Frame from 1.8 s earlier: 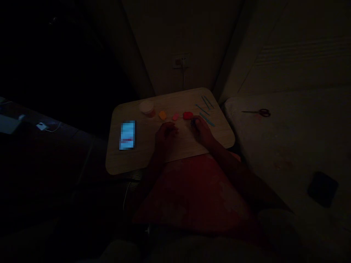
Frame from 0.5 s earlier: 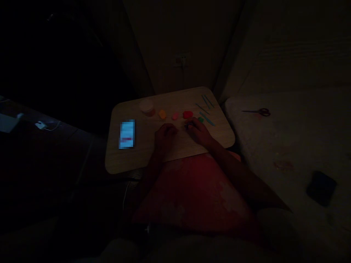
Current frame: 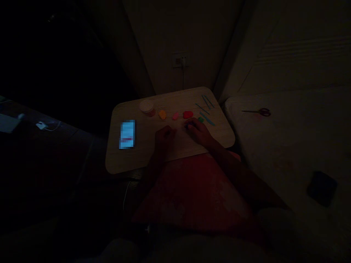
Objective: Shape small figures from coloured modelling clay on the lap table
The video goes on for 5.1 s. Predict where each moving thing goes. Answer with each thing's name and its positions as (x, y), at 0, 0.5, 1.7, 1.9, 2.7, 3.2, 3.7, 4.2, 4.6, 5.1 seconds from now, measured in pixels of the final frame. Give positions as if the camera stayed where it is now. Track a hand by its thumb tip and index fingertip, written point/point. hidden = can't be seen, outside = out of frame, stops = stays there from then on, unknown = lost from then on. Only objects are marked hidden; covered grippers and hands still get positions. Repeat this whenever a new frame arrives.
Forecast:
left hand: (175, 128)/(170, 137) (172, 125)/(176, 127) (184, 147)/(180, 130) (180, 150)/(173, 132) (181, 154)/(178, 137) (188, 143)/(184, 127) (182, 152)/(183, 137) (183, 141)/(178, 126) (185, 153)/(185, 137) (180, 146)/(174, 130)

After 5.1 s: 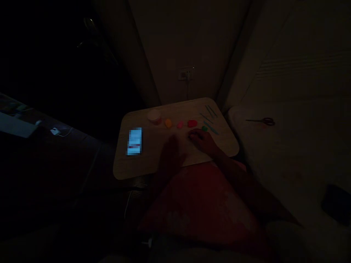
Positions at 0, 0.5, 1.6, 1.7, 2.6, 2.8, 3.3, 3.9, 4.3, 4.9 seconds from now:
left hand: (185, 154)/(179, 138) (193, 153)/(189, 136) (180, 138)/(182, 135) (182, 135)/(184, 131) (184, 137)/(183, 135) (183, 136)/(180, 134) (183, 136)/(181, 135) (184, 138)/(182, 137) stops

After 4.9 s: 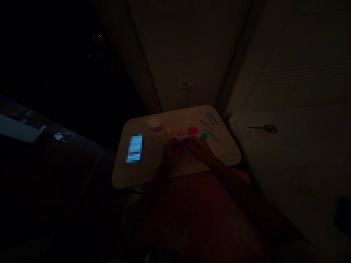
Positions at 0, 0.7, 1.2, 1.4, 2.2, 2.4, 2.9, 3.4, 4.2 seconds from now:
dark blue-purple clay piece: (186, 141) (180, 140) (177, 141) (177, 139) (173, 138) (172, 138) (168, 139) (165, 139) (165, 140)
left hand: (184, 145)/(181, 146) (184, 142)/(182, 138) (173, 136)/(181, 137) (177, 140)/(178, 133) (176, 140)/(173, 136) (176, 140)/(172, 137) (173, 140)/(170, 138) (169, 140)/(165, 139) (169, 140)/(165, 139)
right hand: (187, 145)/(185, 140) (190, 142)/(187, 140) (192, 141)/(190, 141) (190, 143)/(188, 144) (187, 163)/(178, 153) (180, 170)/(176, 149) (187, 172)/(183, 152) (180, 164)/(180, 144) (180, 162)/(180, 142)

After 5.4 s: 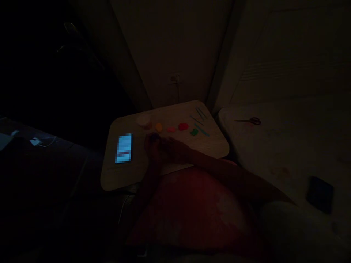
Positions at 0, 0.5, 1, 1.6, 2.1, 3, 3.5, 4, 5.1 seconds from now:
dark blue-purple clay piece: (155, 138) (156, 138) (156, 138) (163, 137) (173, 139) (175, 143) (176, 143) (174, 140) (178, 142)
left hand: (159, 139)/(156, 136) (161, 139)/(157, 137) (159, 138)/(155, 137) (169, 139)/(164, 136) (177, 143)/(175, 134) (181, 146)/(177, 140) (181, 146)/(180, 139) (173, 138)/(176, 136) (178, 143)/(176, 143)
right hand: (164, 162)/(159, 146) (179, 169)/(171, 151) (170, 156)/(163, 144) (179, 145)/(177, 144) (184, 138)/(182, 135) (184, 142)/(181, 142) (182, 143)/(182, 144) (185, 138)/(184, 138) (183, 141)/(181, 139)

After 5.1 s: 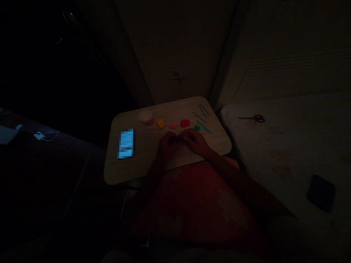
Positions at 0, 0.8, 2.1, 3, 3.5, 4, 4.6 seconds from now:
dark blue-purple clay piece: (179, 138) (179, 136) (172, 133) (182, 136) stops
left hand: (179, 140)/(177, 139) (179, 140)/(177, 136) (170, 136)/(168, 136) (177, 139)/(178, 137) stops

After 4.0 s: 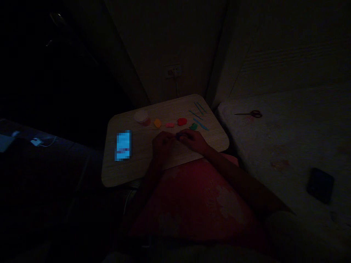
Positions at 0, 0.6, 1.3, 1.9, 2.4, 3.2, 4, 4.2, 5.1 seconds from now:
left hand: (174, 137)/(174, 137) (176, 138)/(175, 137) (174, 137)/(174, 133) (174, 138)/(174, 139) (175, 137)/(174, 138) (168, 133)/(166, 142) (169, 133)/(168, 143) (168, 133)/(167, 141) (174, 137)/(174, 142)

